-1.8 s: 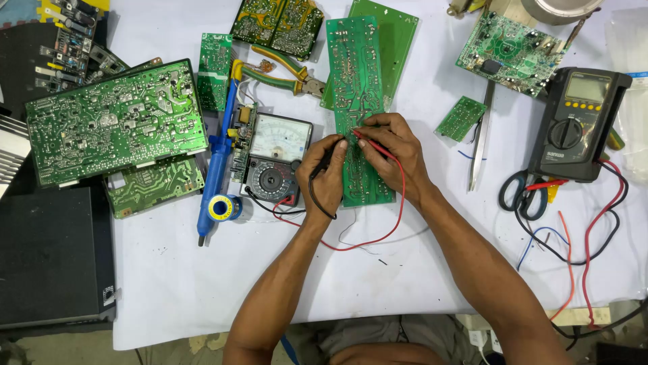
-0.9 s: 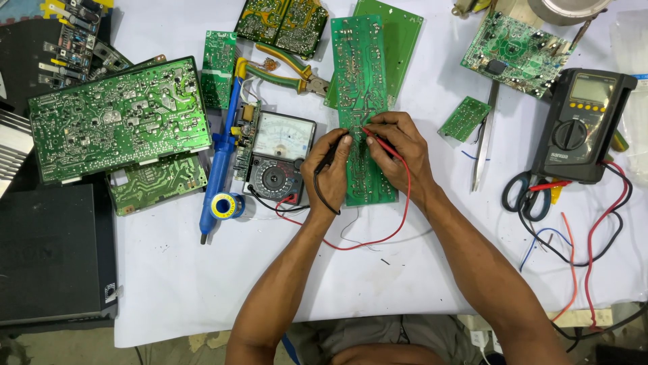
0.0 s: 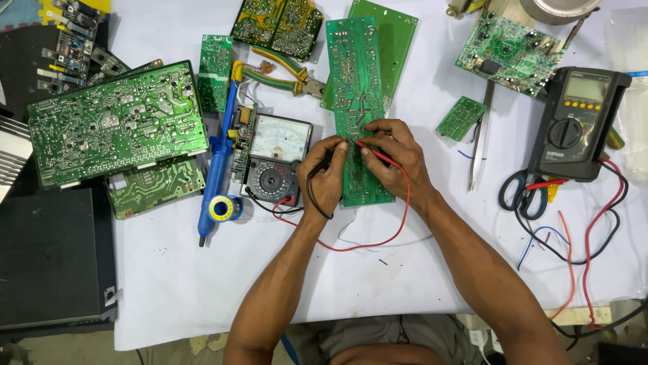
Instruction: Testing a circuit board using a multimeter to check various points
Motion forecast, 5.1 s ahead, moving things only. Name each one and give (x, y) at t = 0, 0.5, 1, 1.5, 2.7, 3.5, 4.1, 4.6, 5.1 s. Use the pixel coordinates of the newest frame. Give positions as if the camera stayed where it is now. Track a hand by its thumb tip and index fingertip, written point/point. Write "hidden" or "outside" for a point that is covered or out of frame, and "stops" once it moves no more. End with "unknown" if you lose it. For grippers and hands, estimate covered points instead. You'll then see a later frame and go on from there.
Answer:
black multimeter probe: (324, 161) (326, 160) (327, 160) (324, 160) (332, 154) (334, 151) (334, 152) (332, 156) (326, 157)
left hand: (343, 143)/(344, 140) (347, 143)/(347, 137) (347, 143)/(346, 138) (343, 143)/(344, 137) (354, 139)/(352, 131) (356, 137)/(353, 128) (356, 138)/(354, 127) (355, 141)/(353, 133) (348, 139)/(348, 133)
right hand: (363, 149)/(360, 140) (367, 146)/(364, 135) (366, 143)/(363, 134) (368, 143)/(366, 133) (372, 136)/(372, 127) (373, 140)/(371, 132) (371, 142)/(371, 134) (369, 141)/(368, 132) (365, 140)/(364, 129)

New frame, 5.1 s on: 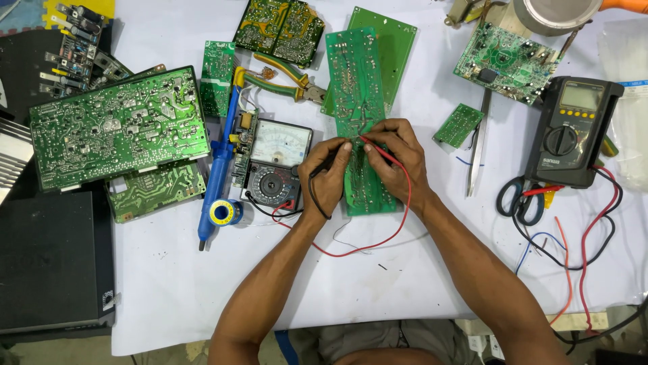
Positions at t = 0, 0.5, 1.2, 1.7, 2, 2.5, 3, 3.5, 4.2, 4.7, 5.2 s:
long narrow green circuit board: (361, 121) (361, 126) (362, 126) (362, 126) (362, 126) (362, 126) (367, 127) (367, 133) (367, 135) (365, 135) (367, 144)

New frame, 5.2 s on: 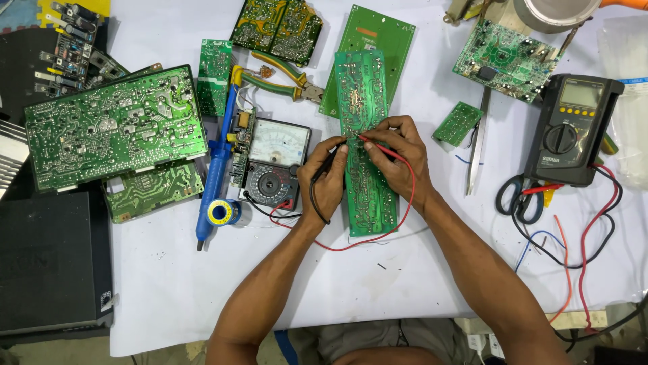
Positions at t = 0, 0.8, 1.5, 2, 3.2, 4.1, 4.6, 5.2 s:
red multimeter probe: (380, 147) (376, 154) (379, 145) (381, 141) (380, 131) (385, 147) (391, 148) (390, 144)
black multimeter probe: (326, 164) (326, 166) (326, 160) (330, 154) (328, 149) (329, 160) stops
left hand: (343, 146)/(346, 139) (341, 146)/(341, 139) (342, 145)/(341, 137) (345, 136)/(345, 128) (344, 131)/(343, 120) (350, 145)/(350, 138) (350, 144)/(351, 137) (352, 142)/(353, 134)
right hand: (366, 144)/(364, 133) (365, 154)/(363, 140) (366, 140)/(363, 130) (369, 137)/(367, 124) (370, 128)/(368, 115) (373, 144)/(369, 133) (376, 145)/(373, 137) (375, 139)/(374, 129)

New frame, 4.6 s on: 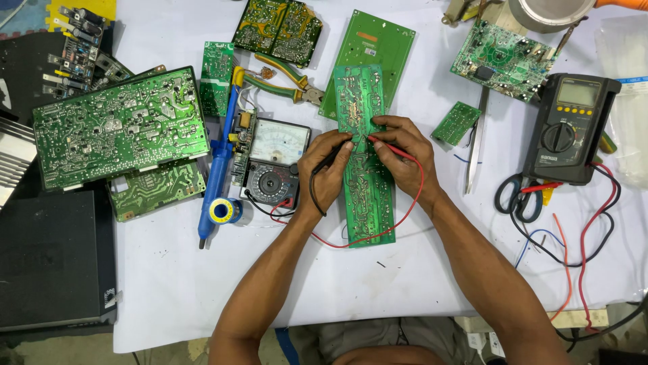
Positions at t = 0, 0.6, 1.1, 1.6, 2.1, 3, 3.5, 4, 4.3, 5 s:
long narrow green circuit board: (364, 155) (364, 155) (364, 155) (363, 153) (361, 159) (363, 154) (361, 124) (364, 115) stops
red multimeter probe: (390, 147) (388, 142) (387, 138) (382, 133) (379, 131) (396, 140) (395, 136) (387, 146) stops
left hand: (349, 142)/(350, 136) (351, 141)/(352, 133) (350, 138)/(349, 130) (349, 132)/(347, 123) (346, 131)/(345, 123) (347, 153)/(349, 147) (345, 149)/(346, 141) (345, 149)/(346, 144) (352, 148)/(353, 141) (351, 147)/(352, 139)
right hand: (375, 144)/(372, 136) (373, 138)/(372, 128) (372, 133)/(369, 123) (372, 126)/(369, 116) (369, 129)/(366, 118) (379, 136)/(378, 128) (380, 130)/(379, 120) (374, 146)/(372, 134) stops

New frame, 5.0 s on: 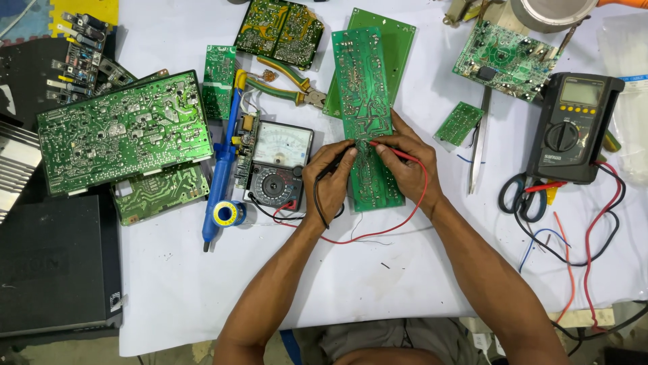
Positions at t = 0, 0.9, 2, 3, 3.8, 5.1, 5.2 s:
red multimeter probe: (391, 150) (391, 152) (384, 153) (381, 159) stops
black multimeter probe: (332, 164) (331, 165) (322, 169) (320, 173) (320, 169) (326, 170) (326, 170)
left hand: (353, 150)/(354, 141) (352, 150)/(353, 142) (341, 153)/(345, 151) (340, 154)/(343, 158) (340, 150)/(341, 151) stops
right hand: (380, 148)/(376, 139) (377, 149)/(374, 141) (372, 156)/(370, 146) (369, 160)/(365, 152) (369, 153)/(365, 144) stops

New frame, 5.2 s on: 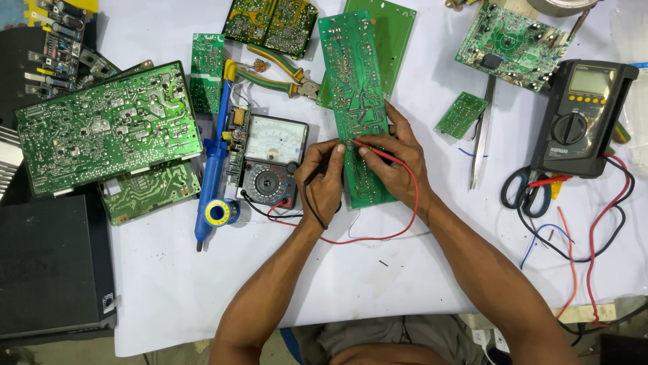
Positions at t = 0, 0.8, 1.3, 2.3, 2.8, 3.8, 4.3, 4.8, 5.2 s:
red multimeter probe: (375, 151) (380, 149) (386, 148) (389, 148) (390, 149) (393, 145) (395, 153) stops
left hand: (340, 146)/(339, 144) (341, 146)/(343, 144) (344, 146)/(344, 147) (345, 147)/(346, 149) (344, 149)/(346, 152) (344, 151)/(346, 154) stops
right hand: (361, 150)/(359, 140) (366, 149)/(362, 139) (374, 149)/(369, 140) (375, 150)/(371, 140) (377, 153)/(374, 144) (375, 150)/(372, 137) (379, 160)/(373, 150) stops

